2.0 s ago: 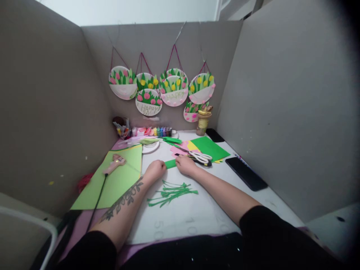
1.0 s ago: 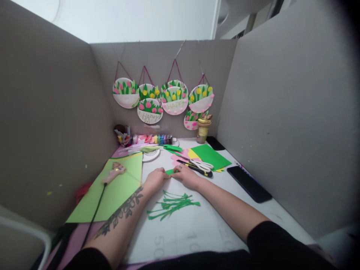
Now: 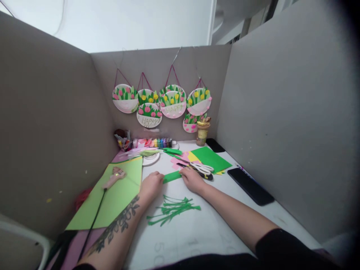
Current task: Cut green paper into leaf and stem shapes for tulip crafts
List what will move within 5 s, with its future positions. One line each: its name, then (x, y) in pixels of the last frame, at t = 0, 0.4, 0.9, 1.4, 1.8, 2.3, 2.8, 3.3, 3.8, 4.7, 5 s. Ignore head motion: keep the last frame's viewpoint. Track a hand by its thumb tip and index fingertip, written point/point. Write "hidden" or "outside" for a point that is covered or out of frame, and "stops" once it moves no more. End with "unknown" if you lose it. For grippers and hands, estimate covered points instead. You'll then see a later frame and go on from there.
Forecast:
black and yellow utility knife: (201, 174) (201, 174) (201, 174) (201, 174) (201, 172) (188, 171) (191, 177) (191, 179) (190, 178) (187, 178) (187, 179)
left hand: (161, 179)/(164, 180) (165, 180)/(167, 181) (169, 182)/(168, 185) (159, 186)/(160, 189) (165, 181)/(164, 182) (161, 180)/(164, 180) (172, 182)/(171, 181) (174, 178)/(169, 182) (173, 181)/(174, 182) (169, 185)/(170, 186) (169, 185)/(170, 186)
right hand: (184, 175)/(179, 173) (173, 185)/(168, 184) (180, 182)/(177, 181) (185, 181)/(181, 180) (191, 173)/(186, 170) (193, 174)/(189, 168) (199, 179)/(193, 177) (201, 181)/(195, 179) (200, 180)/(194, 178) (195, 178)/(190, 176) (195, 179)/(190, 177)

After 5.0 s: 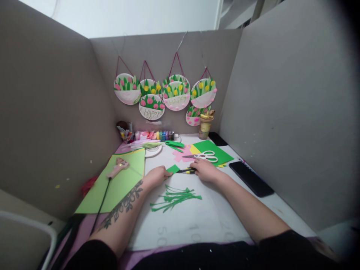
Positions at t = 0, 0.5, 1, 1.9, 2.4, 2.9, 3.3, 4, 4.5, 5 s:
narrow green paper strip: hidden hidden hidden hidden hidden hidden hidden (178, 171) (174, 164) (170, 164)
black and yellow utility knife: (190, 170) (187, 174) (185, 175) (185, 176) (182, 178) (178, 182) (192, 162) (205, 172) stops
left hand: (171, 176)/(172, 177) (170, 176)/(172, 176) (170, 176)/(173, 177) (167, 176)/(175, 175) (166, 177)/(174, 176) (168, 176)/(173, 176) (167, 173)/(170, 173) (173, 171)/(172, 174) (174, 171)/(174, 173) (175, 168)/(171, 173)
right hand: (196, 171)/(191, 169) (194, 174)/(189, 172) (192, 175)/(188, 173) (193, 176)/(188, 173) (190, 178)/(185, 176) (185, 181)/(180, 179) (195, 168)/(191, 164) (186, 170)/(185, 170) (185, 165)/(187, 168) (205, 157)/(200, 156)

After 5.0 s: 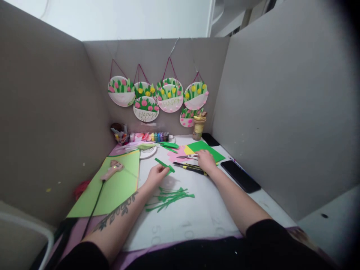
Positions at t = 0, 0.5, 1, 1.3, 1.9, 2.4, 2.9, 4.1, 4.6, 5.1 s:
narrow green paper strip: (164, 165) (164, 165) (157, 157) (151, 150) (150, 154) stops
white-handled scissors: (193, 157) (194, 158) (192, 151) (179, 161) (175, 165) (172, 168) stops
left hand: (170, 168)/(165, 173) (169, 168)/(166, 173) (164, 158)/(162, 164) (162, 150)/(160, 157) (158, 155)/(157, 160) (158, 157)/(157, 161) (158, 157)/(157, 160) (159, 156)/(157, 161) (160, 157)/(158, 162) (161, 159)/(160, 162)
right hand: (198, 157)/(194, 156) (200, 159)/(199, 156) (194, 158)/(196, 157) (180, 173)/(179, 172) (175, 176)/(175, 177) (173, 182)/(173, 181) (174, 185)/(173, 182) stops

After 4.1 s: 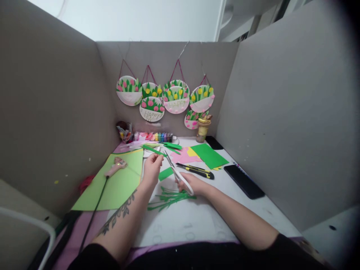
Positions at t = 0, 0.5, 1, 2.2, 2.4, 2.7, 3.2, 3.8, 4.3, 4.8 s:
narrow green paper strip: (156, 151) (156, 153) (156, 154) (158, 154) (159, 154) (159, 155) (160, 154) (160, 152) (161, 153) (163, 154)
right hand: (179, 186)/(176, 183) (178, 186)/(175, 182) (178, 185)/(176, 182) (176, 183)/(176, 182) (176, 183)/(176, 182) (179, 184)/(178, 182) (182, 185)/(180, 183) (184, 185)/(184, 183) stops

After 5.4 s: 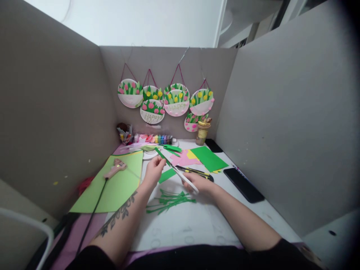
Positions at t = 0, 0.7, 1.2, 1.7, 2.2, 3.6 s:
narrow green paper strip: (164, 157) (165, 159) (165, 160) (166, 161) (167, 162) (170, 164)

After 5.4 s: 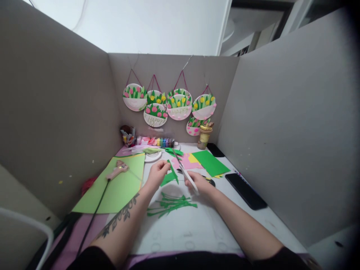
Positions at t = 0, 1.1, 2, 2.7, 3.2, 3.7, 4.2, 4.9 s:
narrow green paper strip: (173, 172) (179, 173) (166, 161) (158, 158) (159, 159) stops
white-handled scissors: (185, 172) (186, 169) (185, 170) (178, 176) stops
left hand: (170, 164)/(168, 170) (184, 176)/(179, 180) (173, 164)/(169, 170) (165, 159)/(162, 165) stops
right hand: (184, 185)/(186, 182) (180, 182)/(183, 177) (181, 182)/(183, 180) (179, 189)/(177, 189) (180, 189)/(178, 190) (180, 189)/(178, 190) (178, 190)/(179, 190) (182, 190)/(184, 189)

